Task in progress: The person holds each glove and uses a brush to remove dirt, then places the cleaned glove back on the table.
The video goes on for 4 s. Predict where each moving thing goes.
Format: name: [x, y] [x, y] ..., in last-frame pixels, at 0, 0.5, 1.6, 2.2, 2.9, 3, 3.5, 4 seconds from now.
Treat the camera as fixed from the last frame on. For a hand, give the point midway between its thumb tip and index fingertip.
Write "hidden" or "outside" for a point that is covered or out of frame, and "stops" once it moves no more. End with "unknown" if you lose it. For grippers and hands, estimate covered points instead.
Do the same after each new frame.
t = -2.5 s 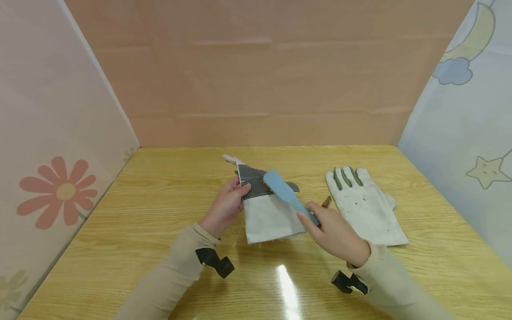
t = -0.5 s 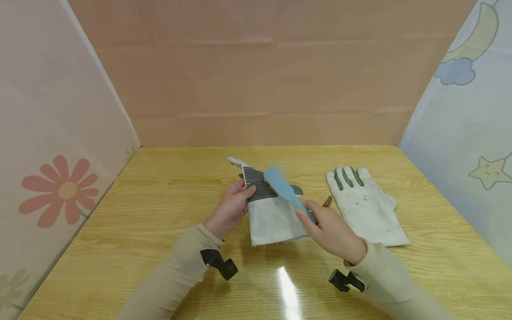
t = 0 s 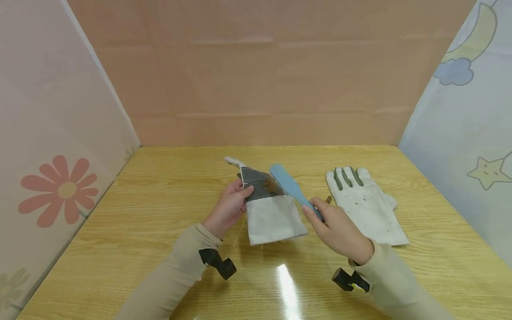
light blue brush: [295, 191] [290, 200] [290, 192] [296, 197] [292, 202] [294, 198] [287, 199] [287, 192]

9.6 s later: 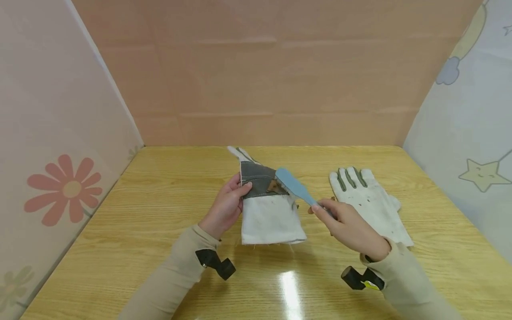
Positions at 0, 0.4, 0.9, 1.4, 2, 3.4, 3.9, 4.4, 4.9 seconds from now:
right hand: [316, 213] [318, 209] [314, 222] [311, 219] [317, 223] [312, 224] [316, 217] [314, 218] [308, 215]

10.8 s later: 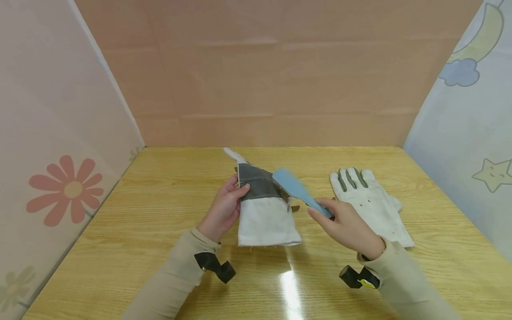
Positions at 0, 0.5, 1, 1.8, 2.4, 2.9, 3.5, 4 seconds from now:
white and gray work glove: [263, 203] [259, 200] [257, 201] [263, 203] [255, 196] [269, 201] [278, 204] [270, 199]
light blue brush: [302, 193] [305, 199] [309, 204] [301, 204] [296, 208] [297, 211] [316, 217] [324, 183]
left hand: [252, 178] [248, 177] [245, 177] [255, 178] [262, 182] [265, 185] [258, 186] [247, 176]
right hand: [314, 217] [317, 220] [322, 224] [313, 225] [306, 228] [306, 229] [313, 222] [332, 207]

